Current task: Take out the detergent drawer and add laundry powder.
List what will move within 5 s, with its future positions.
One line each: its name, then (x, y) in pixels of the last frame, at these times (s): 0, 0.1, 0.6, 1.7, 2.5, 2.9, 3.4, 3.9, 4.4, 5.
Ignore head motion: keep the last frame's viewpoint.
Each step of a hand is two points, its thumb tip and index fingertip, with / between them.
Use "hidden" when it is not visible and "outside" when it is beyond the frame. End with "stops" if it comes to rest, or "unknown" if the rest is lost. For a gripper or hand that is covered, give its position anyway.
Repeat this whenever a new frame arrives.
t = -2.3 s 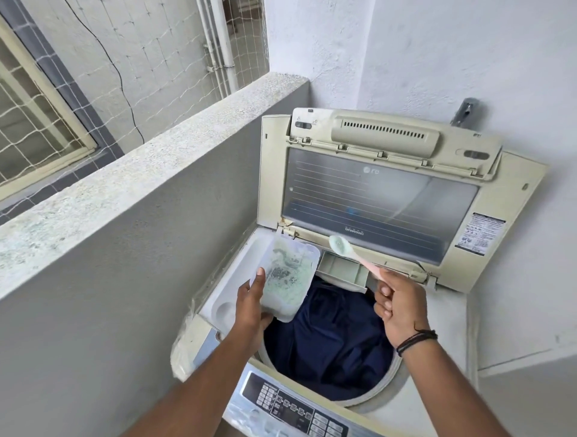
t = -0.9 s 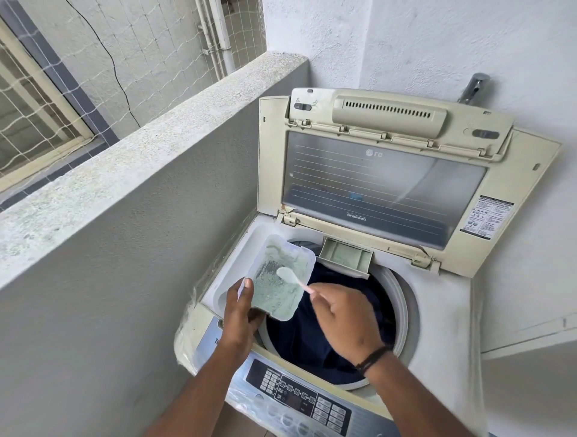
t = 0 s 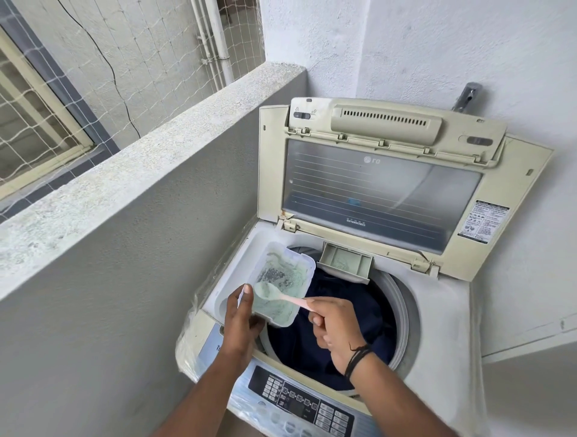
translucent plastic detergent container: (280, 284) (279, 283) (292, 272) (294, 287) (292, 277) (296, 283) (288, 274) (299, 272) (294, 281) (291, 289)
pink plastic spoon: (288, 298) (296, 293) (348, 248) (360, 273) (278, 296) (299, 293) (306, 275) (351, 258) (368, 274) (359, 275)
left hand: (252, 284)/(255, 285) (249, 281)/(253, 286) (264, 262)/(262, 272) (266, 278)/(269, 285) (270, 276)/(259, 265) (278, 284)/(264, 268) (259, 264)/(256, 270) (270, 258)/(271, 271) (265, 266)/(270, 278) (260, 280)/(270, 286)
right hand: (312, 308)/(302, 305) (317, 302)/(307, 300) (371, 259)/(360, 257) (375, 290)/(369, 275) (296, 306)/(282, 291) (309, 298)/(304, 302) (329, 285)/(319, 281) (374, 270)/(366, 266) (380, 282)/(373, 277) (371, 294)/(365, 275)

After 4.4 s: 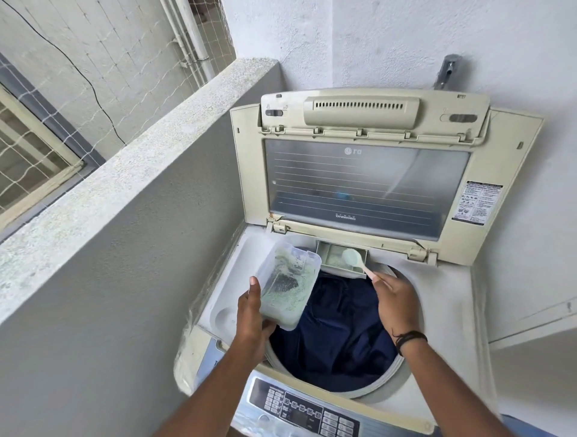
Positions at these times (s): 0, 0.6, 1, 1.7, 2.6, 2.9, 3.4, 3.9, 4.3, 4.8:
translucent plastic detergent container: (288, 285) (285, 294) (281, 292) (229, 297) outside outside hidden hidden hidden hidden
pink plastic spoon: (364, 268) (355, 270) (358, 261) (260, 277) outside outside outside outside outside outside
left hand: (253, 275)/(263, 284) (250, 290)/(263, 294) (243, 290)/(256, 294) (175, 301)/(198, 306) outside unknown
right hand: (376, 277)/(369, 272) (368, 291)/(360, 271) (373, 273)/(364, 268) (260, 273)/(261, 265) outside outside outside unknown

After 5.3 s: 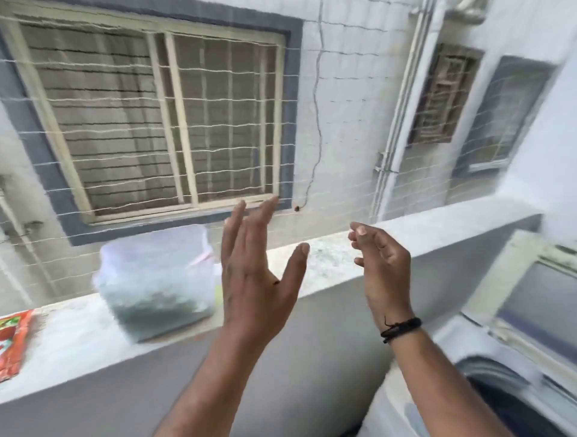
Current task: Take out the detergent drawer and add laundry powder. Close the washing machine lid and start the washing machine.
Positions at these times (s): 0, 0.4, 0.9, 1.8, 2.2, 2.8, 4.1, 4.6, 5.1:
detergent drawer: outside outside outside (573, 410) outside outside outside stops
washing machine lid with glass window: (545, 311) (545, 311) (545, 311) (545, 311) (545, 311) (545, 311) outside outside outside
left hand: (298, 243)/(269, 202) (468, 307)/(443, 269) (558, 382)/(547, 381) (529, 392)/(528, 396) (537, 385)/(535, 392) (544, 380)/(542, 383) outside outside outside
right hand: (359, 228)/(348, 225) (551, 310)/(536, 305) outside outside outside outside outside outside outside

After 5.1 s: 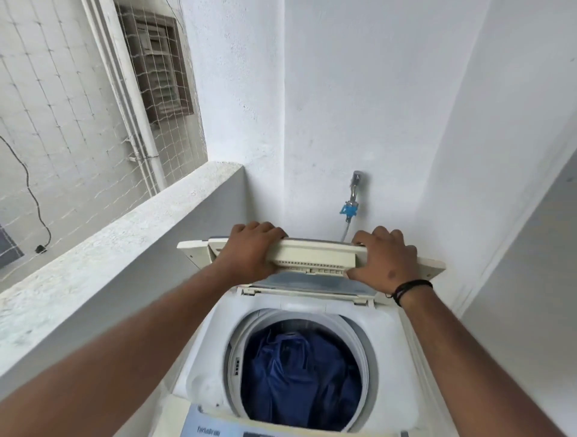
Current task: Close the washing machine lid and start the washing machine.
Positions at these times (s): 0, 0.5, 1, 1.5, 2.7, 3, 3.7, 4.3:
washing machine lid with glass window: (311, 270) (298, 338) (292, 347) stops
left hand: (280, 265)/(284, 235) (273, 422)/(264, 396) (272, 419)/(270, 410) (271, 418)/(279, 404) stops
right hand: (345, 271)/(352, 244) (337, 409)/(335, 406) (326, 431)/(330, 410) outside/(332, 402) outside outside outside outside

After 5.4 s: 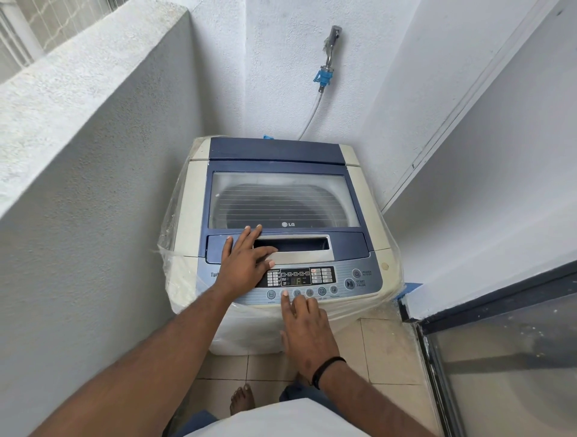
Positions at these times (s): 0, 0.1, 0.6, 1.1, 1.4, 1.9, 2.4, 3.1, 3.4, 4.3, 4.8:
right hand: (284, 336)/(286, 299) (287, 339)/(287, 300) (284, 346)/(287, 301) (283, 308)/(285, 291) (284, 338)/(285, 300) (283, 340)/(285, 302) (290, 318)/(289, 299) (353, 279)/(378, 265) (348, 282)/(372, 272) (347, 284)/(371, 274) (355, 298)/(380, 264)

